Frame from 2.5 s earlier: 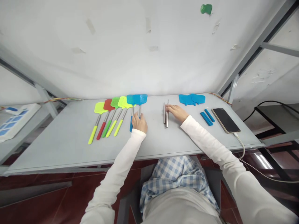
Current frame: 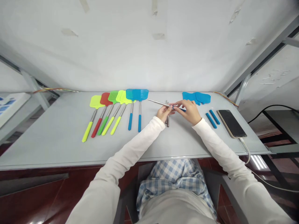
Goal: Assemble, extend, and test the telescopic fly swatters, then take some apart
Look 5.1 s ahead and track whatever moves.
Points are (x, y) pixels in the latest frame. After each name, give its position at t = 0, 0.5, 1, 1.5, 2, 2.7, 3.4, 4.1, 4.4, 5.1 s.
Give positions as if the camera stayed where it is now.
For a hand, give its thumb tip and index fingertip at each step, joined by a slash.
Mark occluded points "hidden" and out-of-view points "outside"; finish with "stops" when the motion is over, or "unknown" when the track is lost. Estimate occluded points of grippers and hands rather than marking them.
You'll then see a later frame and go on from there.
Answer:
telescopic metal rod: (161, 103) (150, 91) (176, 103) (176, 105) (174, 101) (174, 102) (169, 104) (169, 107) (170, 107) (149, 107)
blue handle grip: (180, 110) (161, 110) (157, 108) (165, 109) (163, 107) hidden hidden hidden hidden hidden
blue mesh swatter head: (189, 97) (185, 100) (184, 100) (190, 93) (194, 92) (196, 92) (191, 96) (189, 101) (190, 101) (147, 93)
left hand: (173, 105)/(174, 105) (155, 96)/(160, 101) (168, 107)/(168, 105) (170, 109)/(168, 106) (167, 107)/(165, 104) (167, 107)/(166, 104) (165, 108)/(160, 109) (166, 110)/(160, 111) (167, 110)/(161, 111) (154, 117)/(149, 106)
right hand: (175, 106)/(176, 105) (181, 105)/(185, 98) (181, 104)/(186, 99) (198, 93)/(198, 99) (189, 99)/(192, 98) (187, 100)/(191, 100) (182, 105)/(185, 106) (194, 96)/(193, 99) (193, 96)/(194, 98) (171, 112)/(171, 111)

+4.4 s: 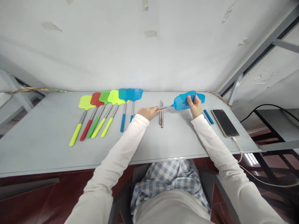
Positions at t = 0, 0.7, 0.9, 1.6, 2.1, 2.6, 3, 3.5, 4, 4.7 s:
telescopic metal rod: (164, 108) (143, 108) stops
telescopic metal rod: (160, 113) (160, 113) (160, 113) (164, 112) (165, 110) (163, 110) (161, 109) (162, 107) (160, 107) (150, 106)
telescopic metal rod: (163, 116) (163, 116) (163, 116) (171, 110) (169, 114) stops
blue handle grip: (206, 119) (206, 119) (206, 119) (206, 119) (199, 119) (192, 118) (183, 114) (183, 110) (178, 110) (168, 107)
blue mesh swatter head: (184, 101) (141, 94) (139, 95) (144, 96) stops
blue mesh swatter head: (188, 99) (188, 99) (188, 99) (188, 99) (188, 99) (188, 99) (188, 99) (188, 99) (188, 99) (179, 103)
left hand: (161, 111)/(156, 112) (148, 118)/(143, 107) (150, 123)/(144, 110) (167, 116)/(166, 109) (168, 105)/(164, 108) (162, 106)/(160, 108) (160, 105)/(158, 107) (160, 103)/(161, 105) (169, 107)/(170, 107) (159, 101)/(160, 107)
right hand: (187, 96)/(188, 99) (166, 113)/(166, 112) (162, 115)/(164, 111) (173, 114)/(174, 107) (194, 111)/(194, 111) (191, 119)/(191, 117) (183, 115)/(181, 113) (183, 111)/(182, 110) (177, 111)/(177, 110) (178, 107)/(181, 99)

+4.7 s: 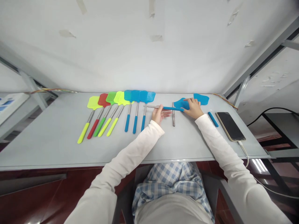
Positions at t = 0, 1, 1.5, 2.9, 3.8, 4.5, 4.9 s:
telescopic metal rod: (154, 107) (160, 91) (174, 105) (173, 105) (156, 110) (153, 108) (153, 108)
telescopic metal rod: (173, 114) (173, 114) (173, 114) (173, 114) (173, 114) (179, 114) (179, 113)
blue handle grip: (172, 108) (159, 113) (161, 111) hidden (156, 121) (151, 119) (151, 119)
blue mesh swatter head: (182, 104) (186, 100) (187, 95) (190, 93) (156, 98) stops
left hand: (162, 102)/(163, 108) (160, 98)/(163, 100) (167, 110)/(167, 107) (165, 111)/(168, 107) (160, 121)/(157, 111) (167, 119)/(169, 115) (169, 112)/(172, 108)
right hand: (181, 108)/(184, 101) (192, 100)/(191, 101) (188, 100)/(190, 101) (185, 101)/(188, 103) (170, 115)/(173, 110) (176, 115)/(178, 110) (177, 116)/(180, 107)

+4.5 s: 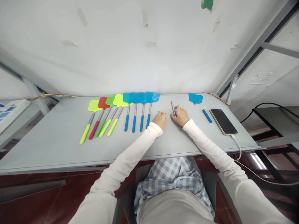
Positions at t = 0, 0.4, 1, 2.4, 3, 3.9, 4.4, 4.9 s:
telescopic metal rod: (174, 111) (174, 111) (168, 107) (166, 109) (166, 107) (156, 106) (159, 94) (168, 104)
blue handle grip: (207, 116) (207, 116) (207, 116) (185, 114) (185, 113) (174, 103) (160, 107) (144, 110)
blue mesh swatter head: (196, 98) (196, 98) (196, 98) (196, 98) (196, 98) (195, 97) (181, 103) (183, 105)
left hand: (164, 118)/(166, 114) (166, 111)/(169, 108) (172, 109)/(172, 112) (166, 105)/(167, 108) (165, 103)/(166, 106) (167, 103)/(169, 103) (164, 101)/(165, 102) (163, 107)/(162, 104)
right hand: (173, 114)/(175, 109) (174, 114)/(176, 106) (173, 113)/(175, 103) (184, 114)/(183, 113) (184, 113)/(182, 112) (185, 95)/(187, 91) (179, 105)/(185, 100) (179, 110)/(186, 102)

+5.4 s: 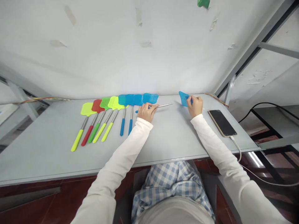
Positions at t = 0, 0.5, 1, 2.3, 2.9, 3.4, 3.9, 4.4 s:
blue fly swatter: (132, 115) (132, 115) (132, 115) (132, 115) (132, 115) (132, 115) (129, 112) (109, 113)
telescopic metal rod: (140, 112) (140, 112) (140, 112) (140, 112) (140, 112) (140, 112) (133, 110) (112, 112)
telescopic metal rod: (147, 111) (147, 111) (147, 111) (147, 111) (147, 111) (147, 109) (137, 110) (115, 111)
telescopic metal rod: (163, 106) (167, 106) (165, 104) (168, 107) (155, 110) (158, 110) (143, 111) (119, 112)
blue handle grip: (142, 111) (144, 111) (144, 111) (165, 118) (161, 122) (158, 125) (142, 126) (117, 129)
blue mesh swatter head: (141, 100) (141, 100) (141, 100) (141, 100) (141, 100) (141, 100) (134, 100) (115, 101)
blue mesh swatter head: (150, 98) (150, 98) (150, 98) (150, 98) (150, 98) (148, 99) (139, 100) (118, 101)
blue mesh swatter head: (185, 99) (183, 93) (184, 96) (172, 91) (153, 99) (158, 98) (145, 99) (121, 101)
left hand: (157, 109)/(158, 106) (159, 110)/(160, 106) (157, 109)/(158, 105) (167, 121)/(165, 109) (159, 121)/(156, 112) (162, 117)/(162, 109) (146, 119)/(146, 112) (122, 121)/(122, 113)
right hand: (188, 97)/(186, 101) (179, 100)/(182, 101) (177, 103)/(180, 102) (182, 100)/(182, 101) (178, 107)/(177, 107) stops

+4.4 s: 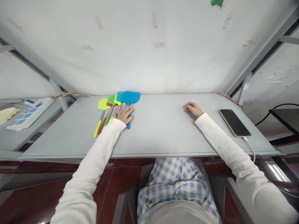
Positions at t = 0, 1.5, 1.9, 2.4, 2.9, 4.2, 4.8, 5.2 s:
telescopic metal rod: (131, 107) (132, 109) (132, 109) (158, 105) (164, 112) (169, 109) (170, 107) (170, 106)
blue handle grip: (129, 123) (127, 122) (127, 122) (136, 117) (145, 111) (147, 114) (146, 112) (145, 111)
blue mesh swatter head: (134, 97) (138, 97) (138, 97) (168, 100) (177, 115) (190, 104) stops
left hand: (133, 115)/(133, 109) (160, 108)/(159, 102) (148, 106)/(146, 101) (155, 110)/(158, 104) (165, 112)/(164, 111) (167, 110)/(171, 107) (167, 109)/(170, 106) (166, 108)/(169, 106)
right hand: (185, 106)/(184, 106) (181, 109)/(180, 103) (181, 108)/(179, 104) (181, 109)/(179, 104) (174, 113)/(171, 107) (177, 108)/(175, 107) (178, 106)/(175, 106) (178, 105)/(176, 105)

